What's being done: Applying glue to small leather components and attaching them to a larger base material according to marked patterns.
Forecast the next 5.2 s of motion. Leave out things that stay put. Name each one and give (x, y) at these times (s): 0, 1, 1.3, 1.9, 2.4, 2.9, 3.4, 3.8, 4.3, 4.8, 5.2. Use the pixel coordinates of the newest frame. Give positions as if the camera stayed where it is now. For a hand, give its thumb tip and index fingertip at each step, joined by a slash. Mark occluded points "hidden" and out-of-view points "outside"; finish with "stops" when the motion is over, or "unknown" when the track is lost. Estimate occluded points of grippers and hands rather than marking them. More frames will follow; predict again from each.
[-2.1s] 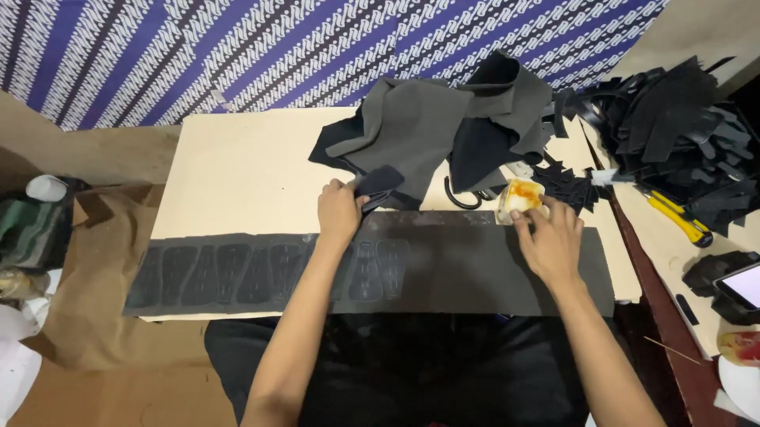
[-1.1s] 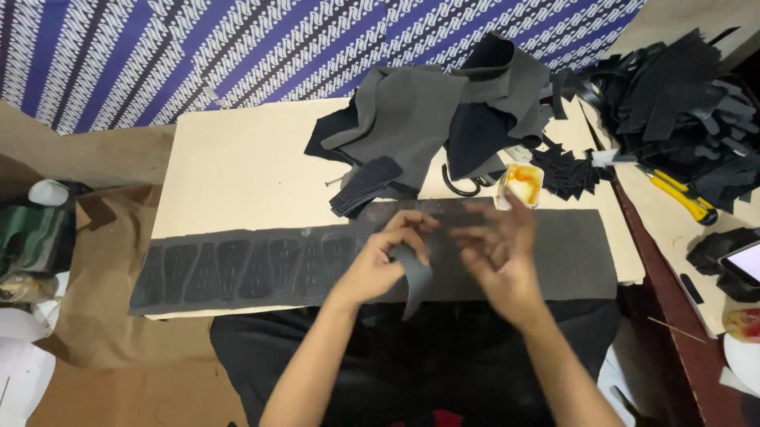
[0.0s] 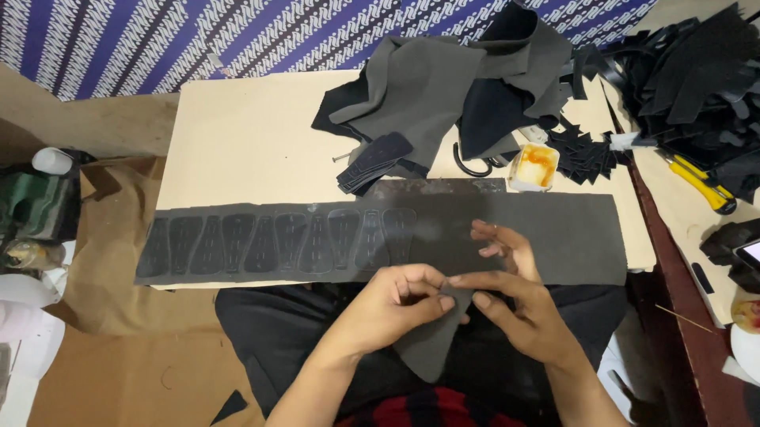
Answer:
tapered dark leather piece: (432, 337) (445, 295) (441, 288) (459, 281) (455, 307) (446, 288) (443, 278) (433, 263) (448, 255) (448, 291) (442, 324)
left hand: (454, 301)/(459, 298) (432, 261)/(429, 265) (437, 269)/(445, 259) (467, 271)/(471, 265) (457, 296)/(463, 284) (438, 260)/(442, 267) (448, 271)/(461, 267) (433, 253)/(441, 254) (437, 254)/(436, 262) (460, 294)/(474, 287) (458, 313)/(457, 311)
right hand: (476, 294)/(455, 284) (500, 309)/(522, 241) (457, 288)/(480, 235) (477, 277)/(492, 241) (474, 281)/(465, 253) (478, 298)/(461, 276) (486, 297)/(464, 277) (495, 309)/(473, 284) (467, 290)/(525, 238) (473, 297)/(490, 239) (488, 295)/(456, 284)

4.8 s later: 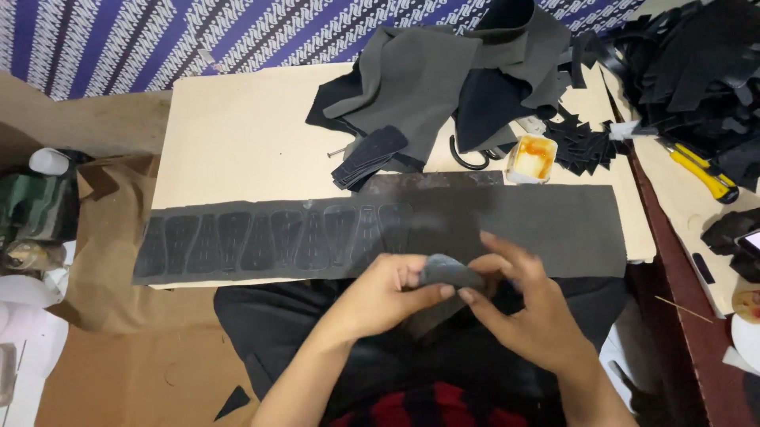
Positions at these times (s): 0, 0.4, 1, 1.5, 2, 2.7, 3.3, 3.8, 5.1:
tapered dark leather piece: (442, 288) (436, 322) (437, 296) (435, 298) (450, 277) (432, 266) (404, 254) (417, 249) (408, 245)
left hand: (454, 292)/(468, 284) (453, 310)/(451, 308) (442, 274)/(442, 266) (437, 272)/(441, 262) (452, 271)/(453, 242) (432, 259)/(433, 244) (406, 258)/(406, 239) (424, 260)/(426, 245) (416, 250)/(417, 245)
right hand: (468, 294)/(485, 235) (482, 292)/(450, 282) (488, 289)/(466, 269) (484, 290)/(460, 262) (492, 286)/(467, 259) (501, 282)/(473, 266) (512, 166)/(529, 160) (531, 175)/(540, 175) (468, 316)/(440, 295)

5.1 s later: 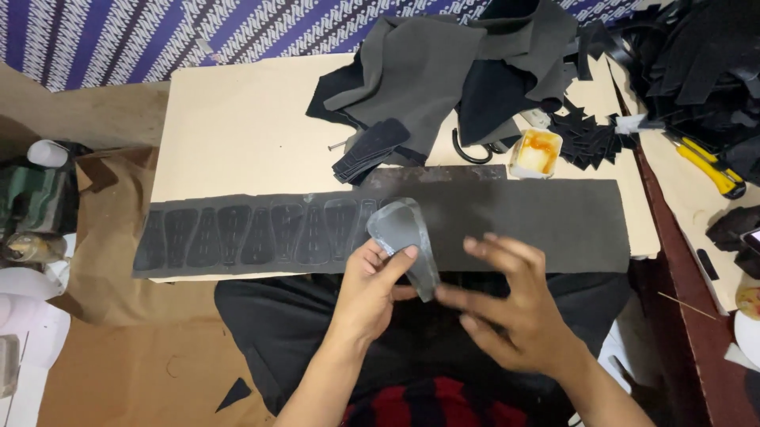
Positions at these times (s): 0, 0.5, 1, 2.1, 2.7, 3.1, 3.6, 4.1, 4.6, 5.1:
tapered dark leather piece: (407, 241) (431, 294) (425, 275) (415, 229) (413, 230) hidden hidden hidden (433, 237) (433, 237)
left hand: (415, 246)/(416, 241) (441, 286)/(452, 287) (396, 256)/(424, 286) (416, 280)/(420, 254) (419, 277)/(424, 258) (454, 237)/(434, 201) (485, 224)/(453, 178) (484, 219)/(453, 179) (380, 160)/(369, 145) (368, 152)/(367, 153)
right hand: (467, 314)/(439, 292) (461, 293)/(456, 263) (460, 273)/(478, 225) (435, 236)/(453, 199) (434, 242)/(425, 205) (463, 239)/(475, 208) (530, 218)/(557, 196) (507, 162)/(527, 164) (540, 163)/(548, 170) (540, 165)/(552, 165)

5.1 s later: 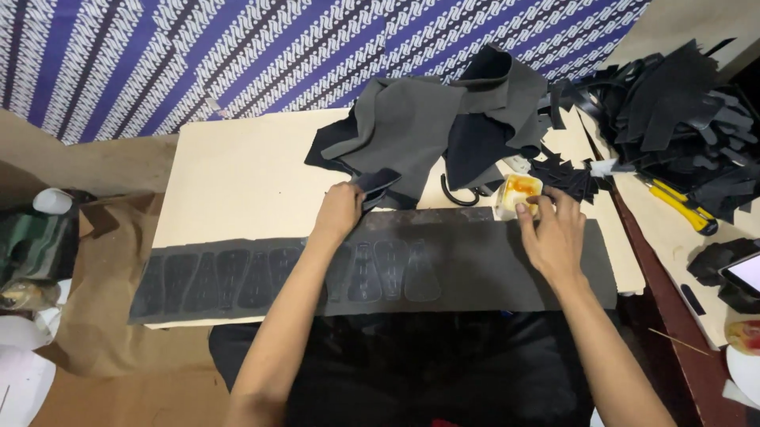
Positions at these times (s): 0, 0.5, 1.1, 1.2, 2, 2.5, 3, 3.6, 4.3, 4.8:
tapered dark leather piece: (375, 181) (377, 188) (435, 333) (430, 338) (415, 376) (421, 370) (439, 339) (444, 278) (450, 267) (451, 267)
left hand: (362, 196)/(361, 197) (368, 203)/(367, 202) (433, 304)/(437, 297) (431, 308)/(437, 301) (435, 338)/(445, 335) (440, 336)/(445, 338) (425, 308)/(437, 302) (440, 257)/(435, 250) (444, 252)/(437, 239) (443, 253)/(438, 242)
right hand: (521, 207)/(533, 206) (510, 227)/(530, 200) (444, 312)/(488, 255) (446, 317)/(483, 259) (470, 331)/(443, 324) (481, 329)/(453, 333) (480, 329)/(462, 305) (498, 273)/(496, 250) (467, 255)/(459, 241) (477, 283)/(466, 271)

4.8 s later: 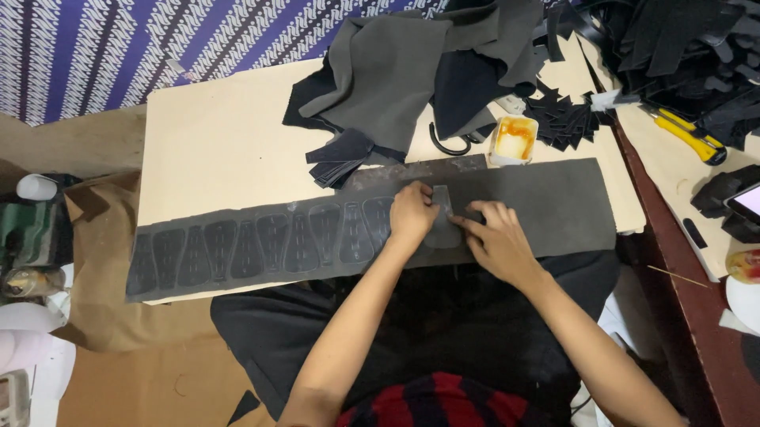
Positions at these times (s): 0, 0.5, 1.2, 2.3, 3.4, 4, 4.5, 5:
left hand: (434, 207)/(429, 196) (434, 207)/(432, 196) (422, 210)/(411, 209) (446, 245)/(437, 245) (439, 209)/(427, 192) stops
right hand: (469, 234)/(458, 224) (463, 265)/(460, 254) (477, 221)/(459, 200) (461, 218)/(498, 185) (479, 216)/(476, 200) (509, 139)/(519, 144) (497, 173)/(511, 175) (470, 212)/(460, 206)

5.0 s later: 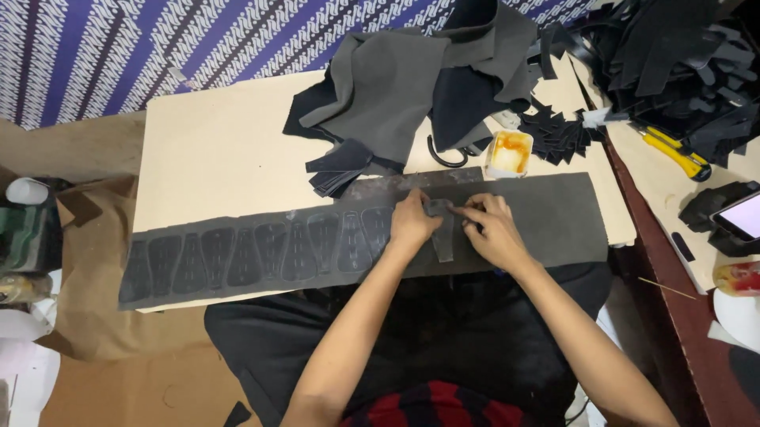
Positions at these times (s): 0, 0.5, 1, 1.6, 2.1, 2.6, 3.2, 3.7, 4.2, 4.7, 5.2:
tapered dark leather piece: (443, 229) (443, 229) (446, 219) (457, 315) (441, 228) (435, 228) (431, 227) (431, 226) (429, 228) hidden hidden
left hand: (437, 219)/(426, 203) (438, 219)/(426, 202) (445, 207)/(446, 198) (464, 299)/(473, 282) (393, 254)/(407, 243) (414, 273)/(425, 261) (427, 274)/(435, 250) (431, 275)/(438, 251) (431, 279)/(440, 254) (382, 268)/(399, 249) (367, 268)/(380, 255)
right hand: (468, 223)/(458, 218) (464, 272)/(453, 254) (527, 252)/(533, 226) (468, 298)/(465, 219) (460, 225)/(452, 158) (429, 215)/(425, 171) (426, 213)/(417, 171) (437, 204)/(426, 163) (415, 223)/(409, 185) (381, 212)/(392, 158) (384, 243)/(389, 186)

